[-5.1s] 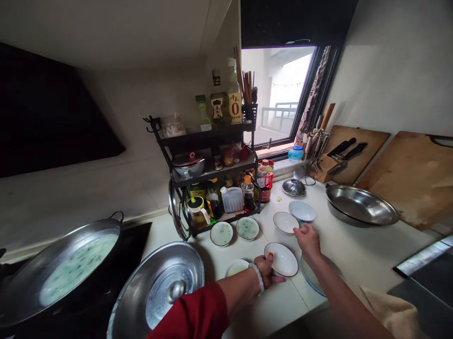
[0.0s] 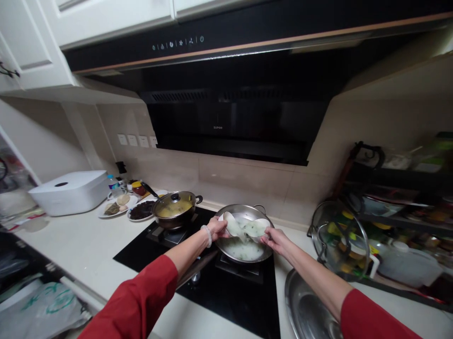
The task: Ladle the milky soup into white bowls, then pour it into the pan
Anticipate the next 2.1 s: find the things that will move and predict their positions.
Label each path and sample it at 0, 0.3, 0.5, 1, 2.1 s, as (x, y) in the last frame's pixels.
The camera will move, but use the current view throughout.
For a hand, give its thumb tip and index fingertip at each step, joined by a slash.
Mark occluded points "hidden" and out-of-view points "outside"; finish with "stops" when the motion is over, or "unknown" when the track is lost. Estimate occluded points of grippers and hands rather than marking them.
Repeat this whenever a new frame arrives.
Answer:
small brown-rimmed white bowl: hidden (230, 222) (236, 219) (241, 219) (241, 219)
small brown-rimmed white bowl: (258, 229) (259, 224) (259, 219) (259, 216) (259, 215)
right hand: (262, 231)/(264, 227) (261, 228)/(265, 218) (262, 227)/(262, 212) (264, 228)/(259, 210) (265, 229)/(258, 211)

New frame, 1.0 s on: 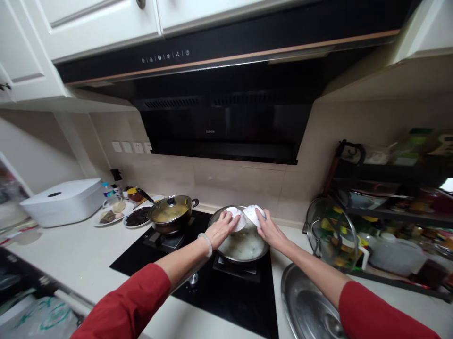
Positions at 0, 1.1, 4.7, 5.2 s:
small brown-rimmed white bowl: (236, 219) (236, 220) (385, 296) (385, 296)
small brown-rimmed white bowl: (253, 216) (253, 215) (440, 311) (440, 311)
left hand: (225, 229)/(240, 217) (226, 229)/(241, 219) outside outside
right hand: (259, 227)/(253, 210) (260, 228)/(253, 210) outside outside

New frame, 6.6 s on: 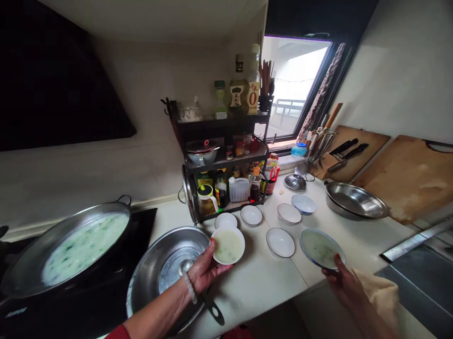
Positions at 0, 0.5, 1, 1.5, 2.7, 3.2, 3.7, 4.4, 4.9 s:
plain white bowl: (227, 246) (182, 254) (82, 279) (35, 268) (23, 246) (26, 238) (38, 235) (45, 236) (46, 235)
blue-patterned bowl: (321, 250) (297, 243) (212, 238) (115, 231) (77, 214) (62, 209) (66, 211) (75, 213) (83, 212)
left hand: (215, 240)/(221, 242) (163, 252)/(179, 250) (41, 286)/(82, 274) outside/(35, 265) (23, 266)/(29, 240) (28, 261)/(29, 232) (36, 260)/(34, 231) (44, 259)/(43, 231) (46, 257)/(47, 231)
right hand: (328, 251)/(330, 256) (307, 247)/(306, 244) unknown

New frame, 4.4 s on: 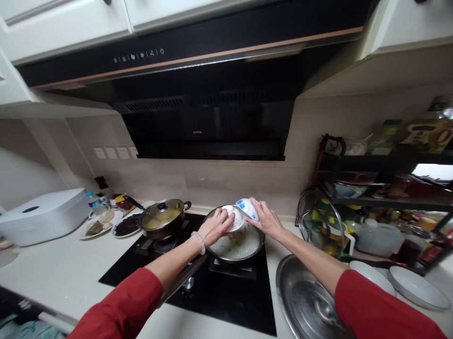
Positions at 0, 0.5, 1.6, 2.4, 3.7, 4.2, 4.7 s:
plain white bowl: (233, 218) (232, 218) (251, 240) outside hidden outside outside
blue-patterned bowl: (247, 208) (252, 210) (411, 265) hidden outside outside outside
left hand: (229, 235)/(235, 215) (231, 234)/(234, 216) (238, 240)/(242, 240) (421, 320)/(412, 326) unknown
right hand: (248, 218)/(249, 197) (251, 217)/(257, 199) (428, 264)/(419, 271) unknown

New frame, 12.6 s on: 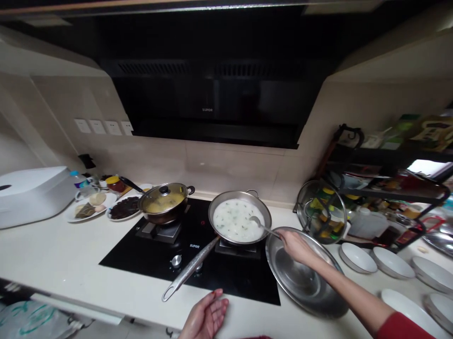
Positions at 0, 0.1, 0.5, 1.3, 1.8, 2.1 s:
metal ladle with dark handle: hidden (268, 230) (272, 226) (312, 251) (325, 277) (308, 242)
left hand: (217, 290)/(221, 290) (217, 288)/(221, 288) (222, 286)/(225, 287) (231, 285)/(234, 285) (236, 285)/(239, 286) (235, 288)/(238, 290)

